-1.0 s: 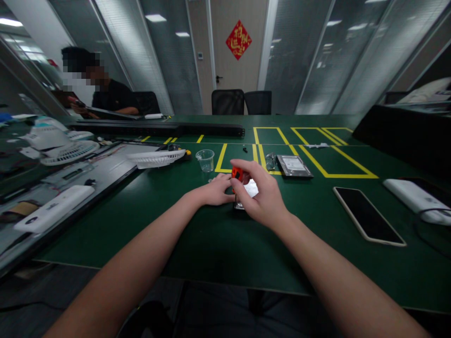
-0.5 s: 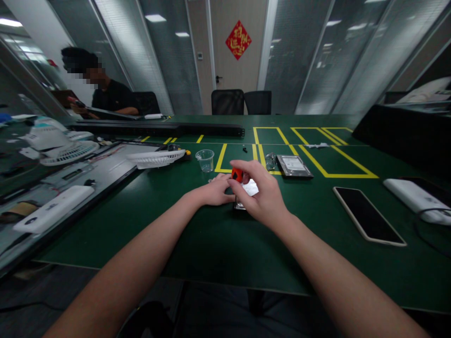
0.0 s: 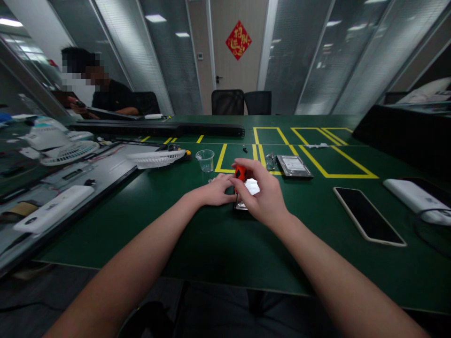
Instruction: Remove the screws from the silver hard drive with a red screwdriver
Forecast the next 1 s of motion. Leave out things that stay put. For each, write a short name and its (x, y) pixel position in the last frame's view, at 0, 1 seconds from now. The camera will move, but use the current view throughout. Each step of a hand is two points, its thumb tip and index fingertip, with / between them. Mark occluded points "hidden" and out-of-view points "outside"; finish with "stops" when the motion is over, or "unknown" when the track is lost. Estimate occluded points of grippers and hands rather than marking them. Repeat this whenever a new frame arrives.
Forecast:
right hand: (235, 180)/(231, 163) (249, 179)/(229, 165)

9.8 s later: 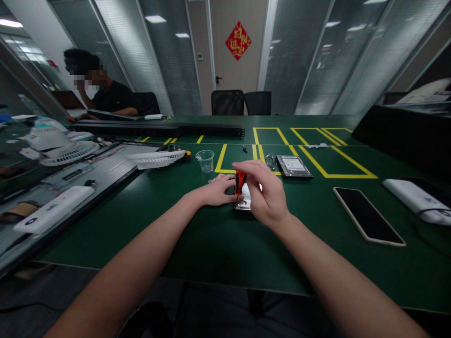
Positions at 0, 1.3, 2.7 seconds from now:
right hand: (249, 177)/(230, 167) (244, 178)/(233, 168) (240, 179)/(228, 168)

